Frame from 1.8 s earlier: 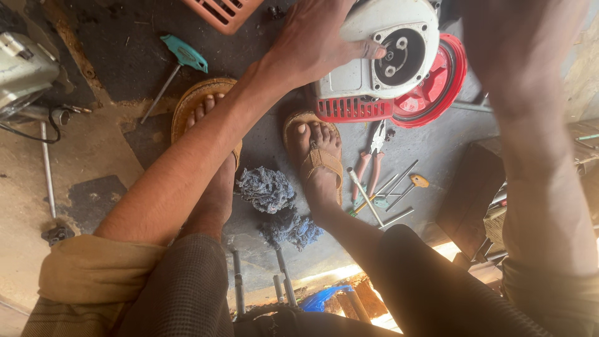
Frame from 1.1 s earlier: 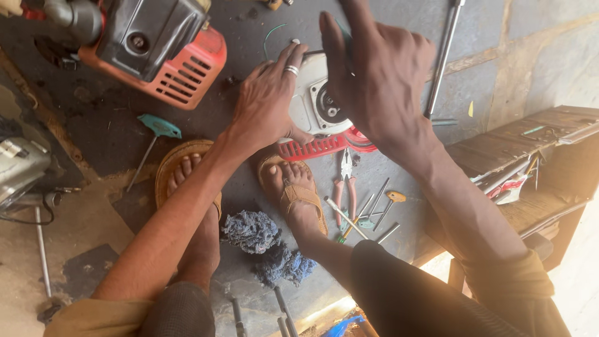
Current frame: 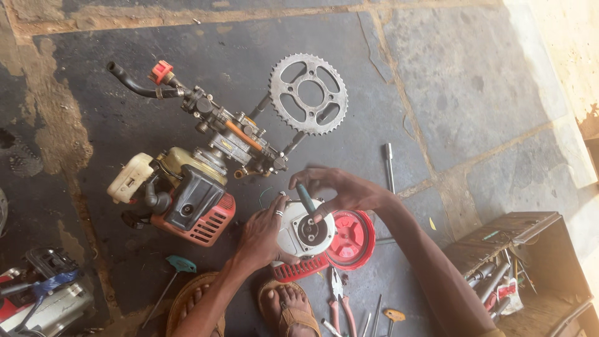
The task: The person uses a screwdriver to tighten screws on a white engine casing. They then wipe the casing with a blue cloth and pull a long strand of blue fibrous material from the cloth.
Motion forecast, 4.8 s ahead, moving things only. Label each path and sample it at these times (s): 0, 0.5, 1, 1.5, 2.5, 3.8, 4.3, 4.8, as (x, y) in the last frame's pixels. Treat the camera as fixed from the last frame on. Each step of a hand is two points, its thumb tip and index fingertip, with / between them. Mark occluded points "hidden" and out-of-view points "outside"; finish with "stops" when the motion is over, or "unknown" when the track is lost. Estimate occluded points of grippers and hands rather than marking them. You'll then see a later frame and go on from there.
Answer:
teal T-handle screwdriver: (306, 199) (292, 200) (294, 206) hidden hidden hidden hidden (306, 209)
white engine casing with red grille: (301, 234) (299, 237) (301, 237) (302, 239) (304, 239) (318, 239) stops
left hand: (295, 266)/(280, 194) (294, 271)/(277, 194) (292, 270)/(278, 193) (302, 263)/(277, 199) (307, 266)/(279, 201) (309, 274)/(291, 218) (320, 276)/(290, 213) (319, 276)/(292, 217)
right hand: (312, 226)/(289, 186) (290, 226)/(284, 185) (296, 224)/(292, 185) (291, 228)/(286, 198) (287, 224)/(297, 200) (305, 228)/(304, 231) (298, 227)/(289, 225) (294, 223)/(284, 221)

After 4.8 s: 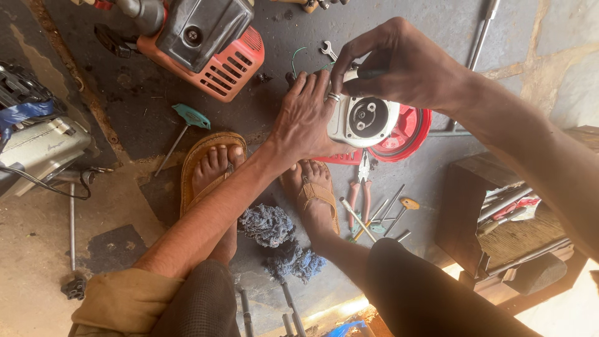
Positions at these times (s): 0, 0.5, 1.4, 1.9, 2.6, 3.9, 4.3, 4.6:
left hand: (350, 158)/(331, 83) (347, 161)/(335, 78) (341, 164)/(337, 65) (338, 159)/(337, 65) (336, 157)/(336, 65) (339, 156)/(334, 66) stops
right hand: (348, 91)/(334, 86) (350, 93)/(344, 82) (279, 175)/(293, 158) (281, 182)/(292, 165) (283, 178)/(290, 166) stops

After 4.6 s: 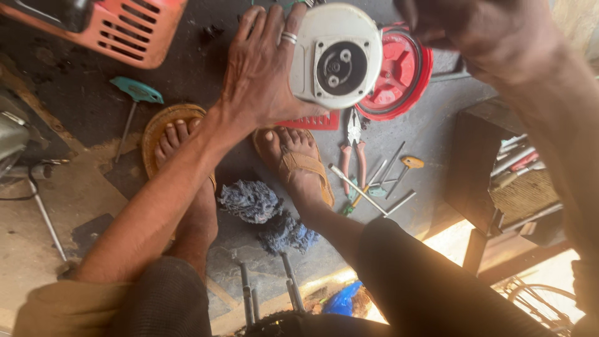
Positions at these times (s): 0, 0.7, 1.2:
teal T-handle screwdriver: hidden (428, 97) (419, 82)
right hand: (271, 145)/(278, 131) (270, 157)/(276, 132) (269, 148)/(270, 121)

